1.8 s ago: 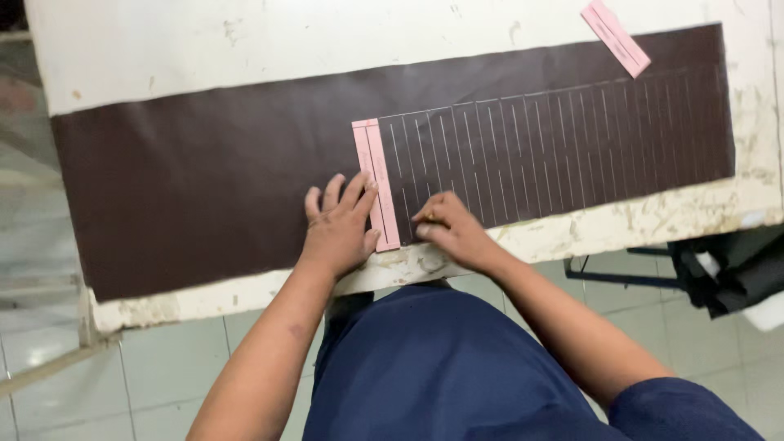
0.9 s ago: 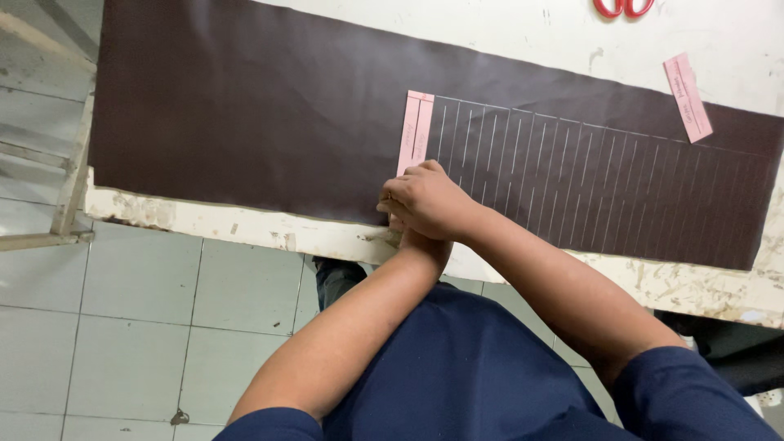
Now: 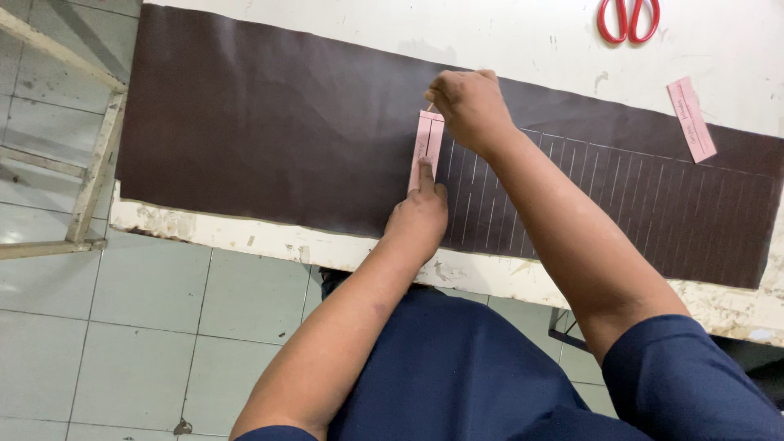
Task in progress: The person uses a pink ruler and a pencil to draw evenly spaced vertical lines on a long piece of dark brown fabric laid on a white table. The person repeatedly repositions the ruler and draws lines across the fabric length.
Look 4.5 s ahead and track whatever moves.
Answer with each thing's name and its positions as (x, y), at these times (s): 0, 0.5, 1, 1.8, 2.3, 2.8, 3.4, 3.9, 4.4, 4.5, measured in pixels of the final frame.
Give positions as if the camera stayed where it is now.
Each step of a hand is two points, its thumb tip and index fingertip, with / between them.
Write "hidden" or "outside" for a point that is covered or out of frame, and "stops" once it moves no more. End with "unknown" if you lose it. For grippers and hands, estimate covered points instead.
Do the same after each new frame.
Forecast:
long pink slotted ruler: (424, 174) (426, 207) (429, 223) (444, 229) (437, 228) (431, 236) (379, 236) (407, 241) (416, 249) (417, 249)
thin marking pencil: (432, 103) (458, 149) (445, 165) (447, 253) (461, 255) (436, 253) (434, 270) (441, 277) stops
left hand: (434, 203)/(432, 195) (417, 232)/(429, 211) (421, 263)/(419, 233) (426, 275)/(429, 246) (420, 272)/(424, 238) (417, 282)/(421, 239) (383, 239)/(381, 221) (394, 277)/(398, 228) (400, 285)/(410, 232) (403, 282)/(413, 230)
right hand: (429, 92)/(434, 98) (464, 142)/(458, 151) (444, 165)/(449, 161) (452, 267)/(448, 259) (460, 256)/(454, 252) (428, 259)/(433, 248) (429, 281)/(434, 251) (428, 290)/(429, 257) stops

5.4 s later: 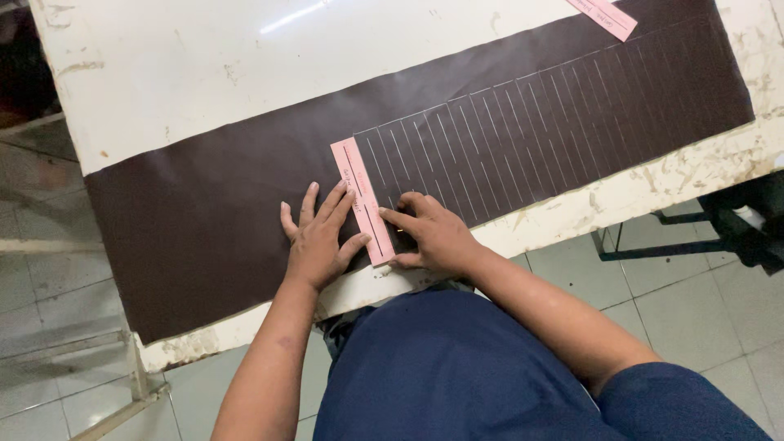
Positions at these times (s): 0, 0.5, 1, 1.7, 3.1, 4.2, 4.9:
long pink slotted ruler: (364, 201) (363, 201) (364, 201) (365, 198) (363, 200) (365, 199) (373, 187)
thin marking pencil: (402, 229) (406, 230) (405, 231) (405, 229) (405, 232) (398, 215) (354, 231)
left hand: (369, 238)/(351, 193) (375, 265)/(358, 200) (373, 264)/(357, 199) (374, 261)/(358, 198) (374, 262)/(357, 199) (371, 250)/(361, 209) (428, 228)/(413, 210)
right hand: (397, 263)/(383, 210) (401, 265)/(382, 212) (398, 264)/(382, 213) (400, 261)/(383, 210) (396, 263)/(380, 212) (398, 216)/(391, 208) (352, 243)/(356, 240)

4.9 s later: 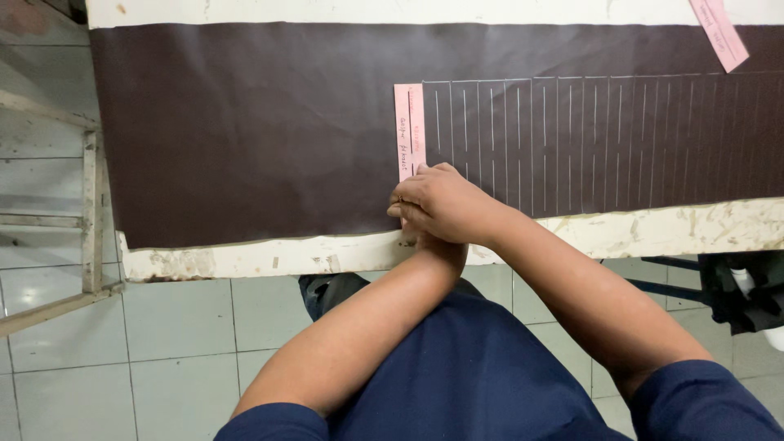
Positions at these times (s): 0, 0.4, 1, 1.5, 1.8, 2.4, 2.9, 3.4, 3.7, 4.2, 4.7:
long pink slotted ruler: (412, 152) (410, 135) (410, 155) (414, 163) (414, 163) (412, 162) (411, 164) (383, 167) stops
thin marking pencil: (398, 201) (390, 169) (400, 73) (420, 84) (415, 128) (416, 183) (458, 178) (433, 193) stops
left hand: (457, 214)/(446, 190) (449, 207)/(437, 174) (423, 183)/(420, 160) (412, 202)/(405, 155) (410, 200)/(404, 167) (401, 217)/(401, 172) (402, 217)/(399, 165) (376, 227)/(372, 159) stops
right hand: (395, 215)/(397, 211) (407, 189)/(399, 178) (397, 62)/(403, 65) (422, 74)/(427, 72) (413, 135)/(420, 137) (416, 191)/(419, 183) (452, 180)/(440, 186) (419, 198)/(402, 195) (418, 200)/(403, 196) (417, 202)/(402, 193) (425, 205)/(405, 193)

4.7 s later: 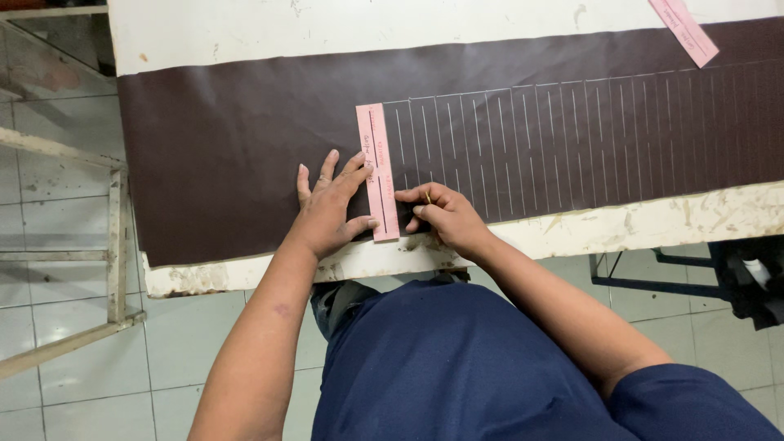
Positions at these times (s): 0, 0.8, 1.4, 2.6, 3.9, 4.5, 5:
long pink slotted ruler: (379, 172) (378, 172) (382, 164) (371, 164) (373, 166) (367, 169) (345, 173)
thin marking pencil: (428, 197) (422, 200) (359, 209) (358, 93) (378, 224) (398, 255) (427, 231)
left hand: (375, 226)/(369, 168) (375, 223)/(371, 169) (422, 212)/(411, 192) (391, 181)/(390, 173) (370, 223)/(362, 170) (365, 225)/(388, 179) (350, 233)/(363, 180)
right hand: (418, 208)/(400, 198) (414, 209)/(400, 201) (356, 221)/(360, 215) (353, 82)/(359, 85) (384, 234)/(383, 227) (397, 258)/(396, 248) (426, 237)/(424, 220)

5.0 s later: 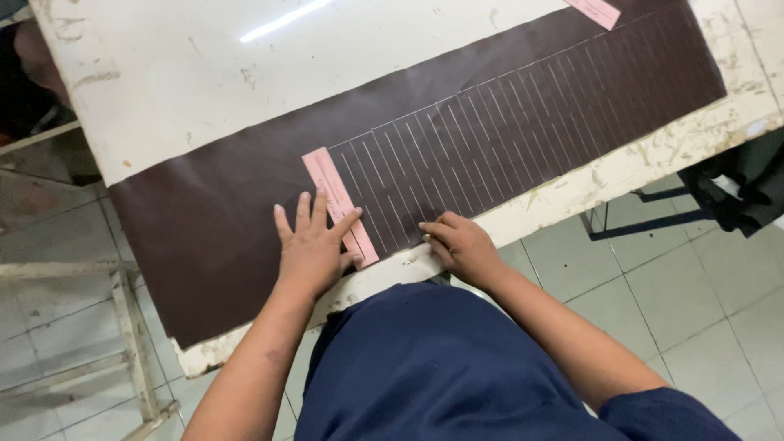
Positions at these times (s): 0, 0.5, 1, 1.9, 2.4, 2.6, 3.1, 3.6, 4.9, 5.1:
long pink slotted ruler: (341, 208) (343, 207) (340, 206) (339, 207) (339, 207) (339, 206) (339, 206) (340, 204) (349, 196) (351, 195)
thin marking pencil: (428, 236) hidden hidden hidden hidden (380, 232) (381, 231) (381, 227) (337, 243) (335, 245)
left hand: (361, 259)/(358, 210) (357, 261)/(330, 205) (354, 265)/(330, 206) (354, 266)/(333, 207) (357, 269)/(335, 209) (355, 273)/(334, 210) (356, 275)/(336, 210) (355, 273)/(336, 209) (405, 230)/(391, 220) (398, 225)/(383, 222)
right hand: (428, 242)/(422, 228) (394, 253)/(375, 234) (391, 251)/(368, 236) (385, 267)/(366, 237) (378, 254)/(365, 220) (376, 251)/(355, 211) (377, 253)/(355, 212) (381, 234)/(355, 212) (337, 256)/(343, 251) (336, 259)/(340, 252)

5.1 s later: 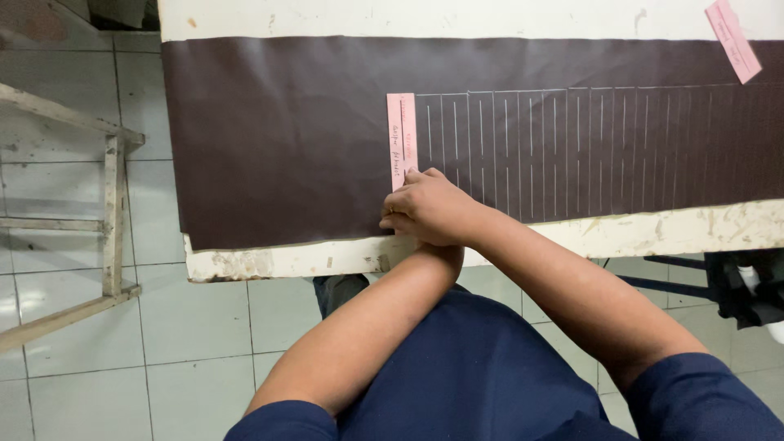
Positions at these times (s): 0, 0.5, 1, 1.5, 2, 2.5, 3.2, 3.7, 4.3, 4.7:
long pink slotted ruler: (403, 159) (401, 162) (402, 161) (405, 165) (406, 168) (404, 169) (390, 172) (377, 173) stops
thin marking pencil: (390, 213) (387, 93) (400, 81) (408, 92) (410, 161) (407, 192) (436, 187) (424, 196) stops
left hand: (440, 208)/(425, 199) (427, 185)/(396, 151) (413, 183)/(407, 163) (403, 206)/(401, 151) (397, 213)/(397, 164) (389, 226)/(392, 178) (383, 232)/(380, 165) (370, 233)/(366, 167) stops
right hand: (387, 228)/(391, 222) (388, 95)/(388, 100) (399, 78)/(401, 75) (405, 95)/(406, 94) (407, 161)/(416, 162) (412, 203)/(407, 198) (428, 193)/(410, 197) (413, 201)/(394, 200) (417, 206)/(395, 203) (416, 207)/(395, 204)

